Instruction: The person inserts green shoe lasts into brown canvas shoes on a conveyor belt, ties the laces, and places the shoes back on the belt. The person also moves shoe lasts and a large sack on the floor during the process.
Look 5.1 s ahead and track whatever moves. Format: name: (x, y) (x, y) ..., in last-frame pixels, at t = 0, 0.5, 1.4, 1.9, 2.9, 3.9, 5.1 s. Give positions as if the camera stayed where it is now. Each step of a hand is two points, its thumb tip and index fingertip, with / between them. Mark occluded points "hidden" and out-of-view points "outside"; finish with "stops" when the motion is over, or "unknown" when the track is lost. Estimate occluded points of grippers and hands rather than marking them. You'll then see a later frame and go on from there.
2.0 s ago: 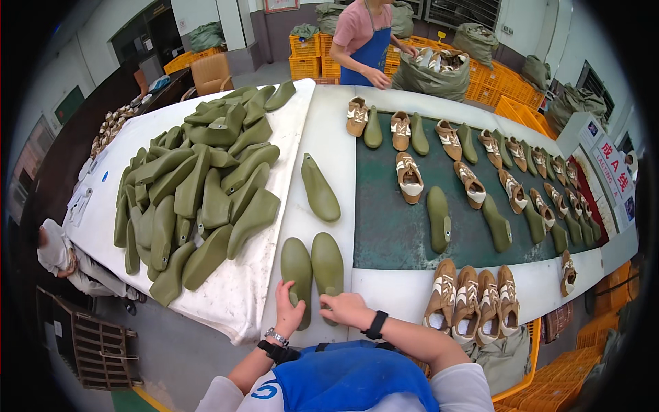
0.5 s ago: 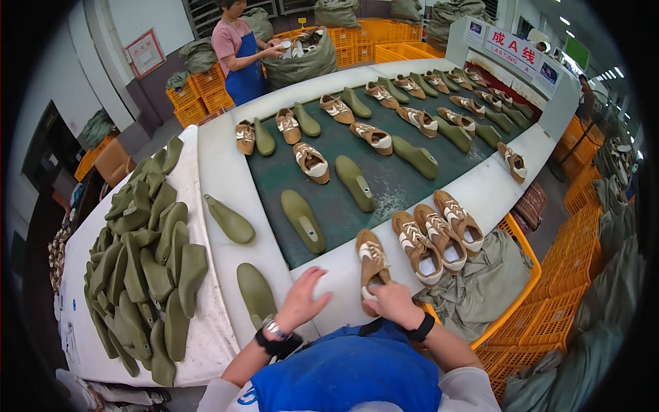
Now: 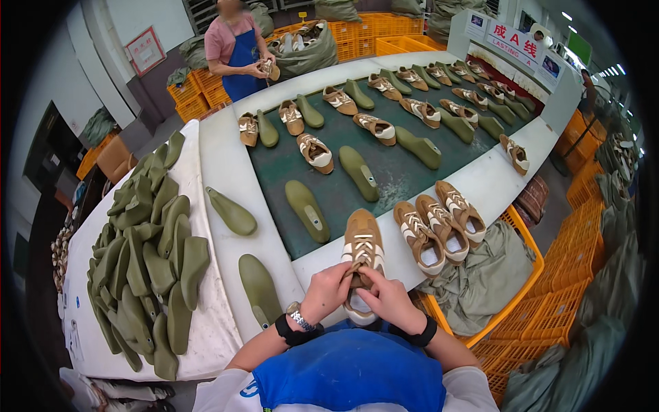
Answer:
brown shoe with white stripes: (362, 257) (365, 258) (346, 258) (342, 263) (331, 266) (312, 269) (282, 168)
left hand: (349, 276)/(351, 266) (350, 286)/(350, 272) (344, 282)/(346, 267) (335, 296)/(344, 287) (334, 301)/(341, 297) (313, 285)/(305, 263) (272, 310)/(265, 302)
right hand: (360, 291)/(362, 271) (359, 288)/(367, 287) (350, 292)/(359, 297) (361, 303)/(369, 310) (360, 288)/(361, 271) (344, 314)/(349, 297) (294, 249)/(287, 240)

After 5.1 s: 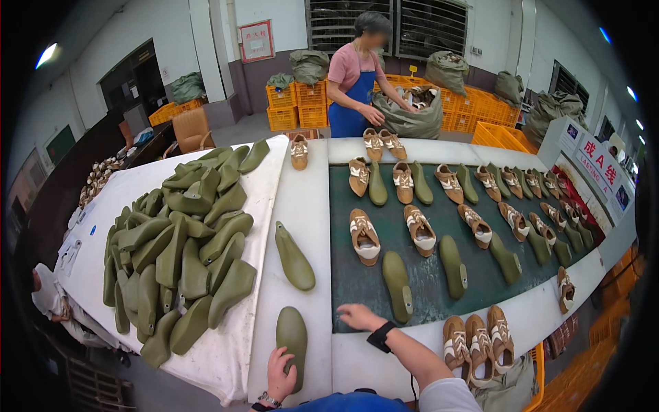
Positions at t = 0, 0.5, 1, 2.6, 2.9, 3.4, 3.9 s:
green shoe last: (291, 342) (308, 342) (311, 342) (325, 334) (329, 334) (325, 331) (325, 328)
green shoe last: (295, 259) (295, 259) (295, 259) (304, 267) (288, 276) (296, 343) (296, 343)
green shoe last: (192, 324) (192, 324) (192, 324) (192, 324) (192, 324) (192, 324) (231, 348)
left hand: (294, 368)/(292, 358) (311, 368)/(309, 349) (234, 319)/(222, 301) (294, 239)/(295, 238) (286, 285)/(275, 281) (226, 309)/(217, 297) (239, 356)/(231, 337)
right hand: (341, 318)/(337, 306) (322, 361)/(317, 344) (325, 360)/(322, 343) (331, 362)/(335, 347) (333, 355)/(337, 340) (306, 354)/(318, 338) (304, 357)/(314, 350)

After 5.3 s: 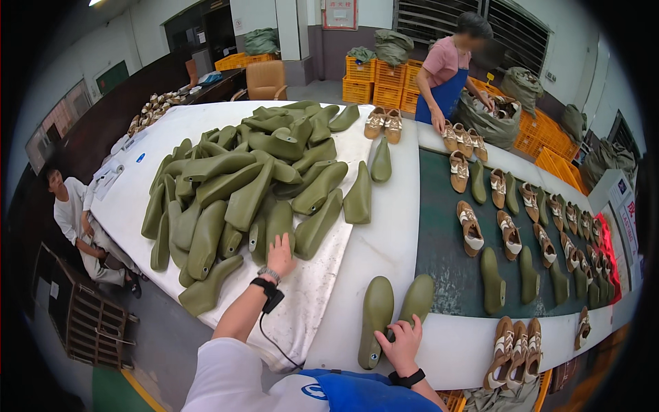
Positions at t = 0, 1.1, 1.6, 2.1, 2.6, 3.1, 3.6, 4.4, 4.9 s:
green shoe last: (415, 304) (411, 302) (410, 298) (410, 297) (408, 295) (406, 295) (403, 292) (389, 306) (389, 306)
green shoe last: (358, 197) (358, 197) (358, 197) (358, 197) (365, 194) (369, 162) stops
green shoe last: (318, 225) (318, 225) (318, 225) (318, 225) (318, 225) (318, 225) (318, 225) (364, 221) (402, 230)
green shoe last: (279, 227) (340, 179) (347, 149) stops
green shoe last: (320, 187) hidden (326, 193) (321, 197) (319, 204) (324, 196) (321, 218) (333, 226) (360, 223)
left hand: (291, 261)/(284, 233) (324, 174)/(329, 172) (319, 229)/(306, 196) (336, 228)/(332, 206) (374, 229)/(370, 223) (328, 222)/(313, 195) (333, 240)/(316, 223) (343, 255)/(329, 231) (332, 239)/(323, 220)
right hand: (379, 334)/(390, 330) (372, 336)/(386, 330) (370, 335)/(383, 328) (370, 330)/(383, 325) (369, 329)/(382, 322) (369, 330)/(381, 324) (374, 324)/(383, 314) (361, 250)/(375, 227) (400, 247)/(415, 233)

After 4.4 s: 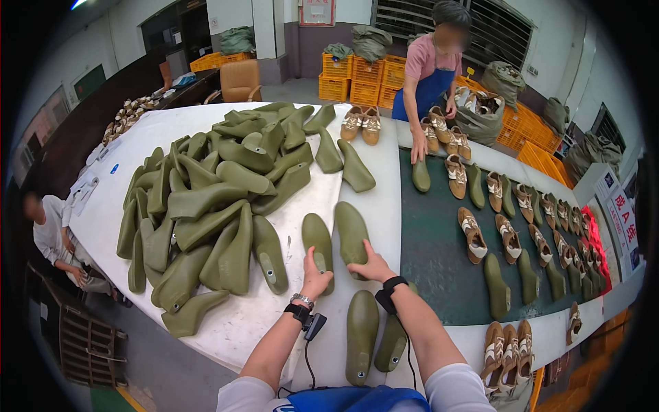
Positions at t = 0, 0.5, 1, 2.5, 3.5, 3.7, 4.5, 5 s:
green shoe last: (392, 340) (392, 340) (392, 340) (392, 340) (392, 340) (392, 340) (387, 316) (396, 325)
green shoe last: (361, 335) (361, 335) (361, 335) (361, 335) (361, 335) (361, 335) (350, 324) (360, 331)
green shoe last: (351, 237) (395, 243) (386, 241) (382, 240) (379, 241) (379, 242) (374, 246) (374, 246)
green shoe last: (317, 247) (353, 250) stops
green shoe last: (269, 252) (269, 252) (324, 234) stops
green shoe last: (216, 259) (216, 259) (216, 259) (280, 269) (308, 169) (316, 170) stops
left hand: (330, 275)/(313, 248) (317, 259)/(306, 239) (349, 268)/(329, 243) (283, 278)/(272, 270) (293, 171)/(293, 173) (281, 192)/(284, 188) (349, 332)/(345, 307) (358, 352)/(356, 315)
right hand: (349, 268)/(363, 240) (391, 261)/(406, 244) (382, 261)/(397, 242) (373, 259)/(391, 242) (370, 266)/(389, 250) (369, 262)/(386, 246) (367, 336)/(385, 313) (376, 349)/(390, 326)

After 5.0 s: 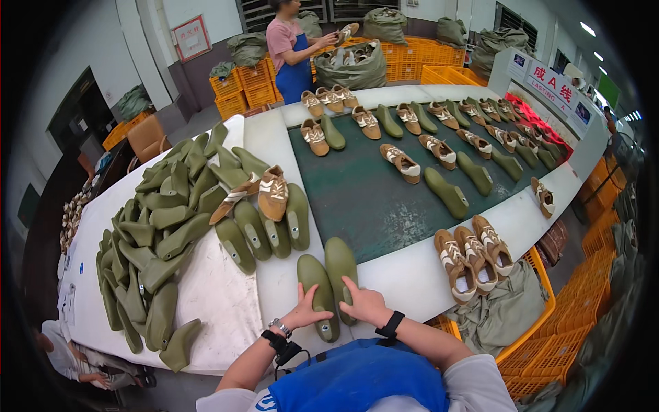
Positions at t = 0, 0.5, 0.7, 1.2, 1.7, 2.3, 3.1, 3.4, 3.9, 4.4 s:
green shoe last: (341, 273) (375, 224) (376, 198) (384, 200) stops
green shoe last: (318, 295) (318, 294) (317, 293) (317, 292) (304, 271) stops
brown shoe with white stripes: (273, 193) (273, 193) (273, 193) (273, 193) (273, 201) (309, 175) (327, 218) (352, 208) (372, 232) (378, 247)
brown shoe with white stripes: (234, 200) (234, 200) (234, 200) (234, 200) (234, 200) (239, 191) (323, 179) (375, 188) (347, 229) (355, 212)
left hand: (330, 316)/(314, 284) (325, 317)/(313, 296) (324, 318)/(312, 298) (326, 316)/(315, 298) (229, 262)/(218, 247) (228, 212)/(224, 214) (361, 261)/(341, 235) (370, 255)/(354, 234) (371, 259)/(357, 241) (360, 261)/(355, 254)
right hand: (345, 306)/(347, 279) (382, 219)/(381, 225) (377, 211)/(385, 204) (330, 208)/(329, 206) (280, 191)/(278, 177) (331, 165)/(332, 174) (364, 265)/(353, 236) (376, 272)/(365, 245) (394, 253)/(380, 237) (387, 268)/(375, 256)

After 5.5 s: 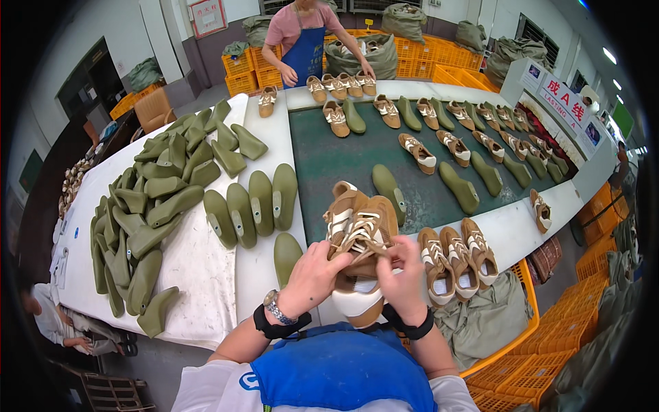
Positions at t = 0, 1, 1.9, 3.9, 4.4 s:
brown shoe with white stripes: (366, 247) (329, 217) (366, 152) stops
brown shoe with white stripes: (342, 208) (297, 208) (332, 240) (270, 244) (295, 222)
left hand: (336, 269)/(350, 258) (315, 253)/(308, 230) (307, 275)/(302, 254) (261, 266)/(272, 261) (280, 257)/(263, 242)
right hand: (385, 256)/(396, 237) (345, 275)/(352, 258) (353, 218)/(340, 225) (325, 230)/(323, 221) (303, 290)/(310, 281)

